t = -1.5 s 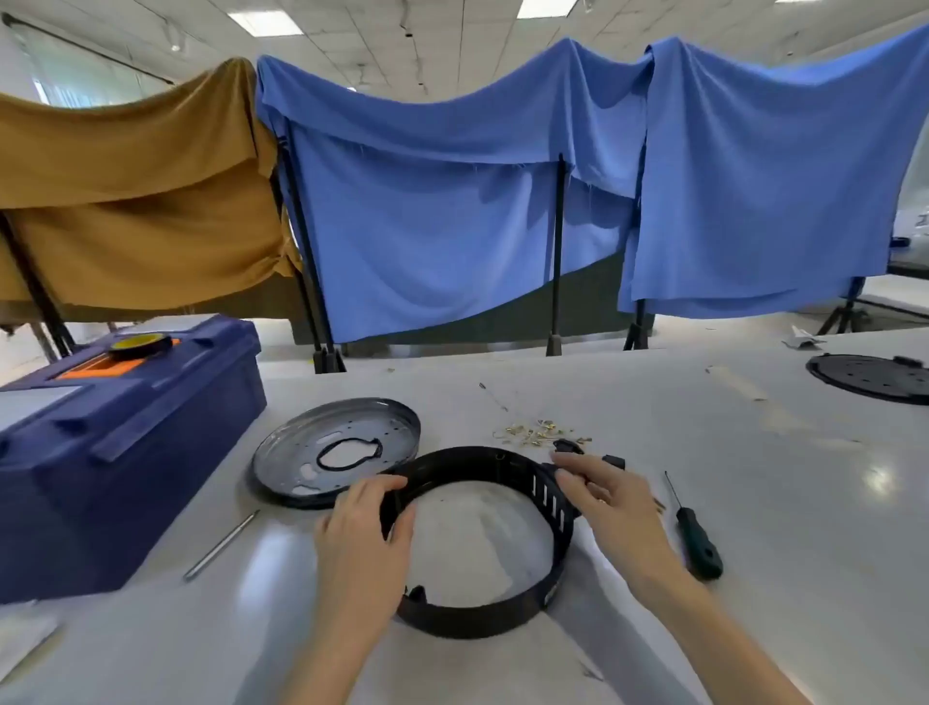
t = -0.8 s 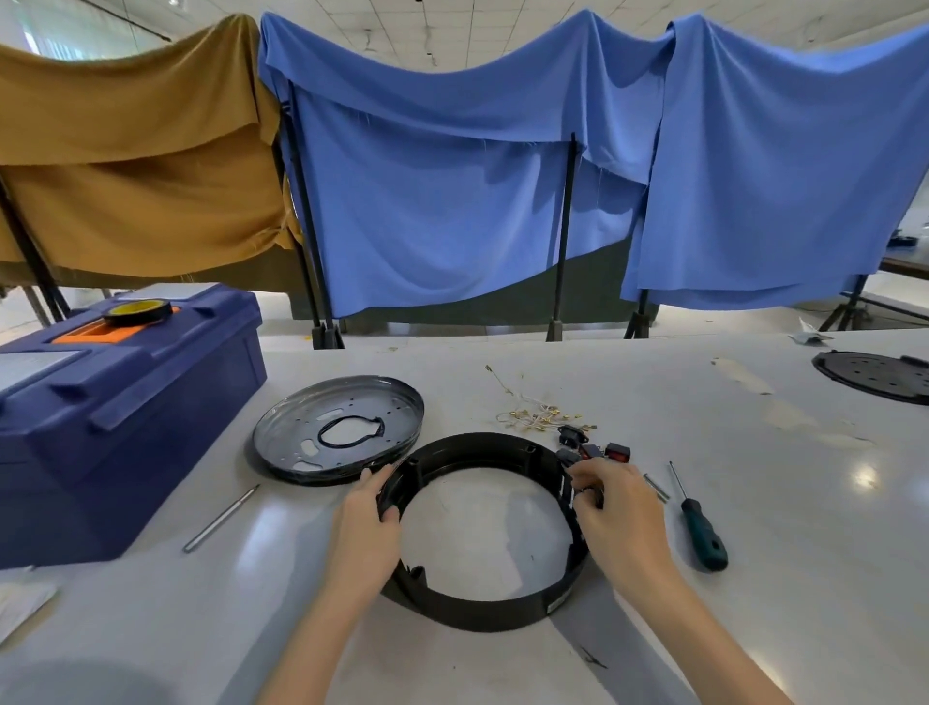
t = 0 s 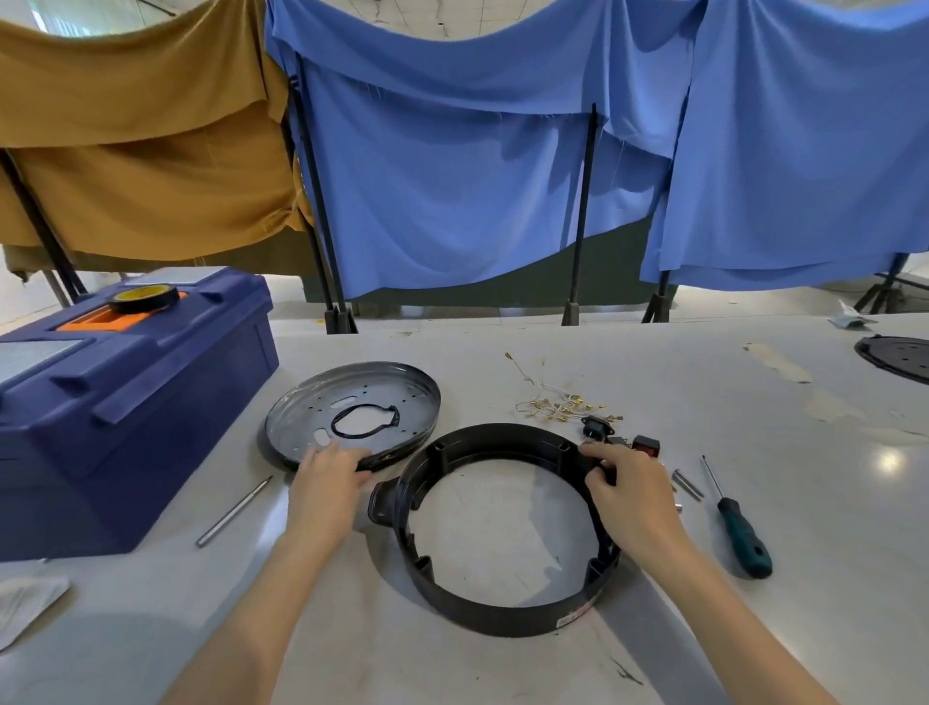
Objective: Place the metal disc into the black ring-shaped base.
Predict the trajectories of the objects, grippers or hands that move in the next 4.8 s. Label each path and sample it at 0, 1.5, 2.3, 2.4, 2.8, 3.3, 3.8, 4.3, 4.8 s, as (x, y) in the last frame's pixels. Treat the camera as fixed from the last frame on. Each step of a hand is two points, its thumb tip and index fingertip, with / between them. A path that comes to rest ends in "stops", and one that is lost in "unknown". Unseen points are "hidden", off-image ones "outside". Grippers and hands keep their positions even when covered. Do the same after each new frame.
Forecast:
perforated metal disc: (353, 416) (505, 502) (498, 506) (500, 502) stops
silver screw: hidden hidden hidden hidden hidden (662, 474) (660, 472) (632, 449) (569, 524)
left hand: (363, 465)/(367, 456) (568, 663)/(591, 612) (616, 631)/(605, 529) (606, 613)/(602, 536) (585, 589)/(591, 540) (590, 585)/(599, 548) (588, 589)/(597, 544) (590, 497)/(583, 456) (558, 496)/(563, 516)
right hand: (600, 467)/(579, 442) (635, 487)/(647, 509) (622, 487)/(605, 439) (624, 486)/(604, 439) (657, 456)/(644, 476) (681, 486)/(669, 477) (677, 467)/(678, 470) (638, 455)/(645, 458) (598, 506)/(594, 493)

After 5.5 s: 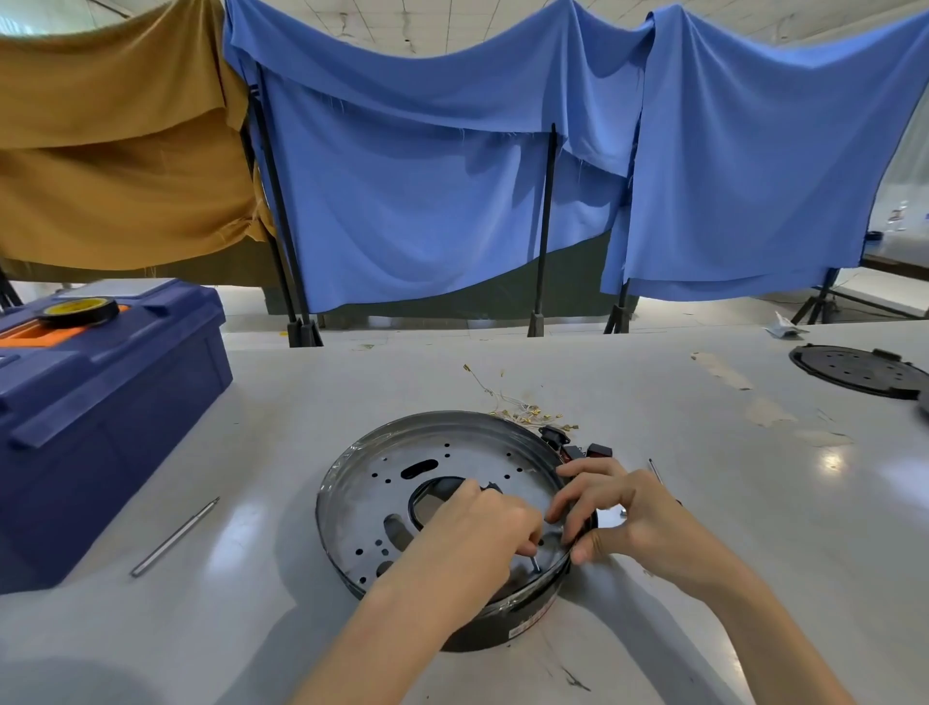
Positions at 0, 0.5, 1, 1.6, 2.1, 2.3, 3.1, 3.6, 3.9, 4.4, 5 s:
green-handled screwdriver: (707, 557) (707, 557) (707, 557) (707, 557) (707, 557) (707, 557) (707, 557) (707, 557) (707, 557) (715, 549) (672, 584)
left hand: (510, 521)/(533, 523) (529, 530)/(541, 543) (532, 524)/(538, 520) (540, 526)/(548, 523) (547, 535)/(555, 534) (546, 525)/(560, 533) (526, 562)/(559, 532) (550, 559)/(554, 569) (582, 635)/(558, 539) (554, 592)/(560, 538) (549, 592)/(552, 554)
right hand: (566, 571)/(566, 551) (561, 565)/(569, 550) (556, 533)/(560, 520) (562, 533)/(562, 515) (571, 543)/(574, 526) (572, 543)/(575, 526) (573, 557)/(571, 538) (578, 547)/(567, 527) (642, 477)/(634, 467) (688, 520)/(714, 521) (587, 514)/(614, 542)

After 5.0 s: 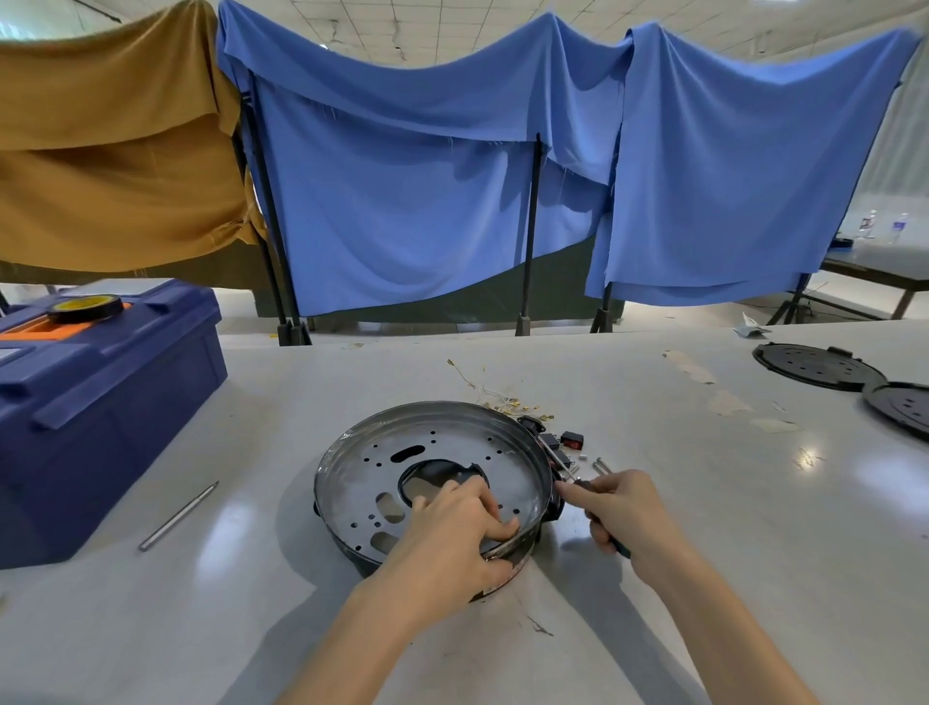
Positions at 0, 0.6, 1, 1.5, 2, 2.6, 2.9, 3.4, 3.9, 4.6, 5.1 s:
black ring-shaped base: (437, 516) (437, 516) (437, 516) (435, 516) (430, 500) (424, 479) (415, 469) (413, 441) (416, 435) (390, 408) (400, 411)
perforated metal disc: (434, 487) (433, 488) (432, 488) (433, 488) (423, 472) (405, 453) (392, 441) (389, 413) (393, 402) (346, 396) (354, 401)
green-handled screwdriver: (595, 506) (629, 478) (610, 479) (604, 515) (594, 502) (580, 485) (576, 474) (558, 429) (555, 430) (511, 382) (502, 403)
small square metal nut: (593, 492) (593, 492) (591, 495) hidden hidden (549, 453) (543, 440) (522, 396) (520, 398) (478, 343) hidden
left hand: (519, 551)/(523, 520) (521, 548)/(525, 510) (521, 548)/(525, 511) (518, 549)/(526, 508) (508, 531)/(512, 493) (479, 519)/(474, 491) (465, 503)/(462, 468) (432, 457)/(421, 424) (439, 464)/(424, 423) (381, 409)/(375, 382) (389, 405)/(382, 380)
right hand: (555, 487)/(578, 511) (606, 492)/(609, 496) (587, 497)/(601, 498) (563, 510)/(557, 519) (551, 475)/(541, 478) (539, 454)/(533, 458) (529, 441)/(531, 446) (515, 393)/(510, 399) (512, 393)/(502, 396) (476, 341)/(463, 349) (466, 364)/(457, 369)

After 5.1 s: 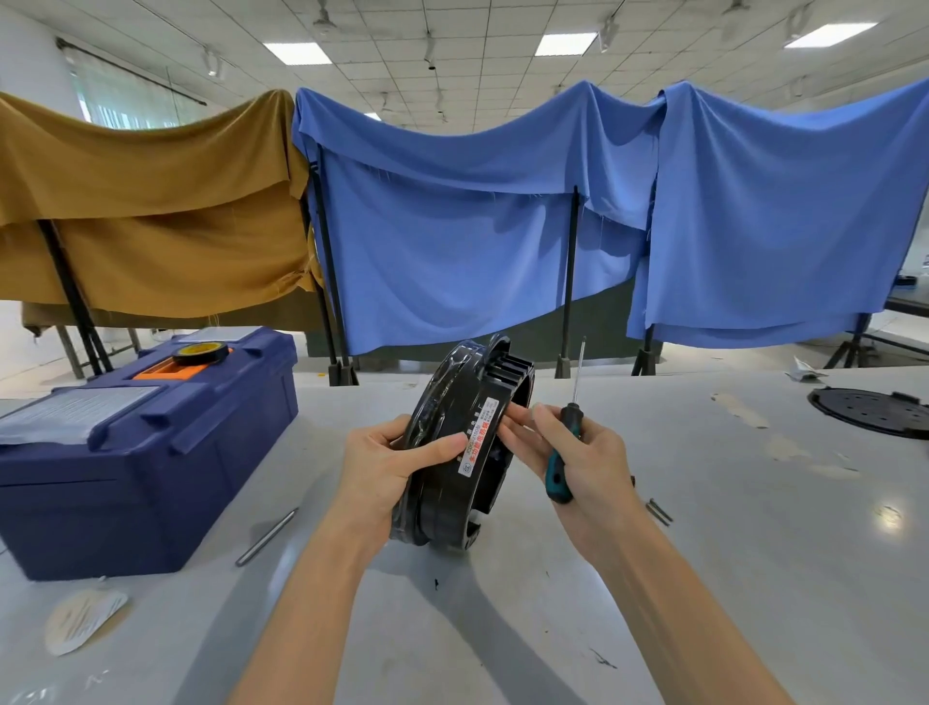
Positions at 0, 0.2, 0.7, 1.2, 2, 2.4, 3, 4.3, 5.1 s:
black ring-shaped base: (470, 448) (473, 449) (473, 448) (477, 445) (510, 461) (490, 485) (495, 522) (505, 526) (509, 520)
perforated metal disc: (436, 438) (434, 436) (439, 436) (442, 435) (486, 434) (458, 467) (486, 498) (496, 501) (505, 490)
green-handled screwdriver: (565, 442) (553, 447) (551, 434) (549, 436) (590, 489) (600, 543) (600, 612) (639, 588) (634, 529)
left hand: (467, 442)/(457, 420) (465, 441)/(454, 420) (469, 439)/(461, 421) (477, 437)/(466, 418) (534, 457)/(518, 442) (537, 492)/(520, 475) (561, 553)/(559, 514) (553, 567)/(561, 536) (548, 565)/(564, 551)
right hand: (530, 407)/(521, 411) (513, 423)/(506, 427) (500, 435)/(505, 431) (502, 429)/(504, 432) (548, 464)/(551, 458) (550, 522)/(541, 510) (563, 576)/(571, 565) (610, 553)/(593, 541) (606, 520)/(603, 519)

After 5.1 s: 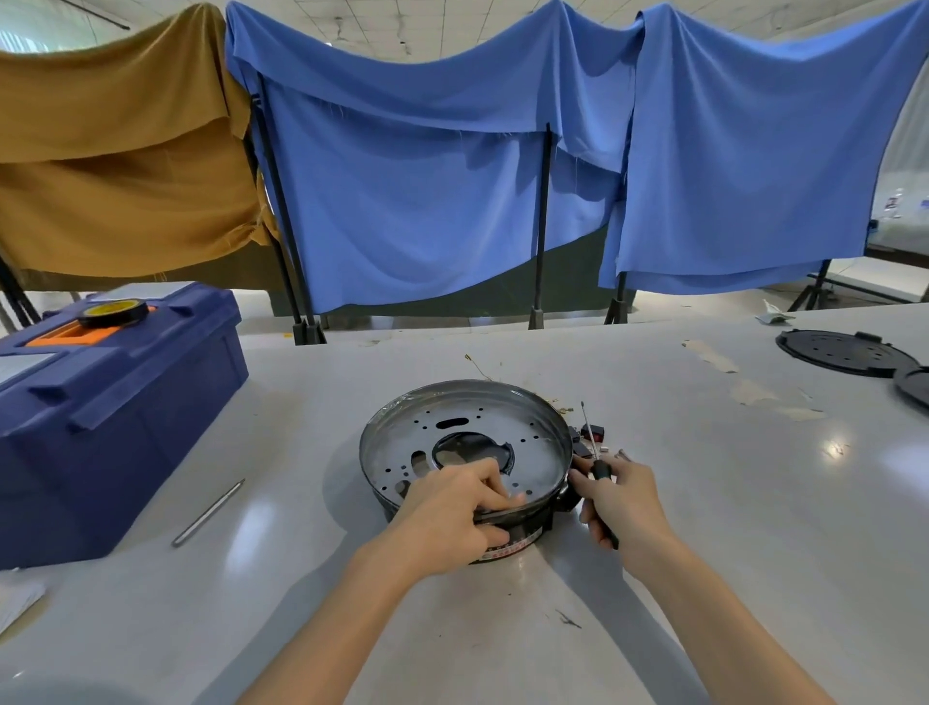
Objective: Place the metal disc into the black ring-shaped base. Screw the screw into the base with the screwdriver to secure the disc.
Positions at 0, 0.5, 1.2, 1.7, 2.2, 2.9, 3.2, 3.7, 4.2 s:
black ring-shaped base: (472, 481) (472, 483) (468, 483) (468, 483) (459, 500) (451, 543) stops
perforated metal disc: (466, 451) (473, 451) (468, 452) (467, 454) (460, 470) (449, 511) stops
green-handled screwdriver: (602, 483) (605, 496) (593, 478) (593, 479) (592, 489) (607, 519) (625, 460) (593, 408) (579, 443)
left hand: (512, 526)/(529, 511) (507, 536)/(524, 501) (520, 531)/(523, 497) (494, 498)/(495, 466) (493, 513)/(493, 482) (488, 570)/(541, 532) (488, 568)/(533, 543) (519, 571)/(533, 540) (516, 566)/(533, 539)
right hand: (574, 474)/(571, 474) (567, 429)/(568, 453) (559, 448)/(558, 466) (561, 450)/(560, 474) (560, 468)/(566, 488) (547, 467)/(567, 506) (595, 447)/(596, 443) (605, 385)/(589, 383) (571, 425)/(564, 415)

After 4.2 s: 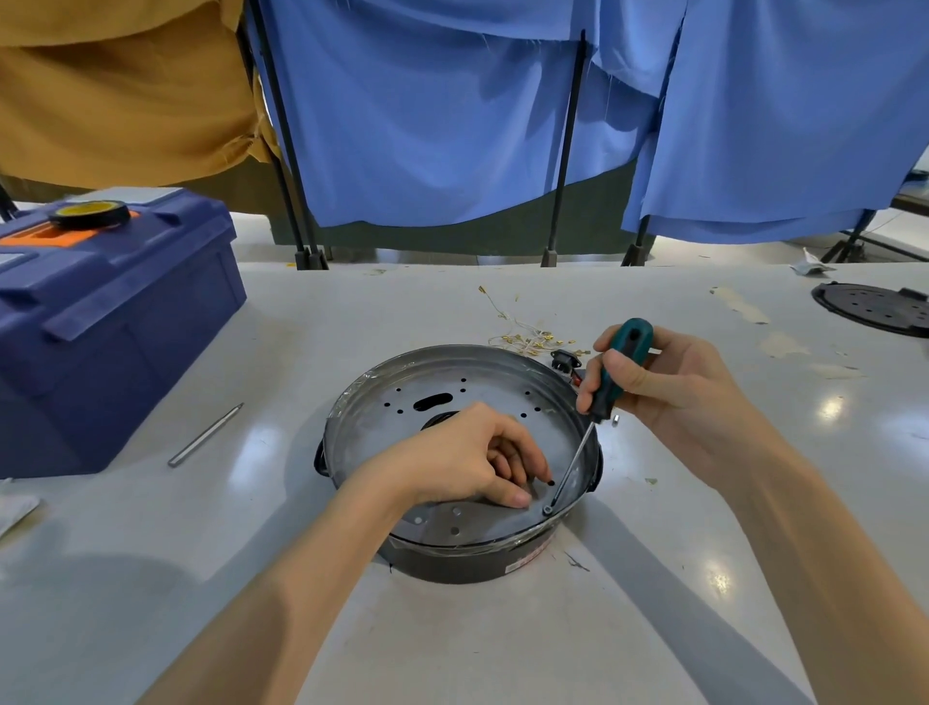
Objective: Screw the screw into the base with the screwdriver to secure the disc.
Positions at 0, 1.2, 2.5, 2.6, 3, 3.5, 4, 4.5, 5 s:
green-handled screwdriver: (611, 382) (587, 404) (573, 400) (591, 404) (566, 397) (575, 401) (549, 396) (568, 393) (563, 400)
left hand: (529, 506)/(550, 480) (552, 483)/(560, 462) (579, 475)/(572, 458) (593, 464)/(580, 430) (567, 422)/(584, 416) (568, 424)/(586, 417) (575, 420)/(591, 427) (577, 420)/(596, 424) (574, 438)/(602, 434)
right hand: (605, 362)/(595, 352) (535, 400)/(565, 364) (553, 372)/(554, 346) (551, 360)/(588, 349) (555, 346)/(536, 316) (538, 345)/(538, 349) (534, 346)/(514, 324) (532, 353)/(523, 335) (539, 372)/(527, 350)

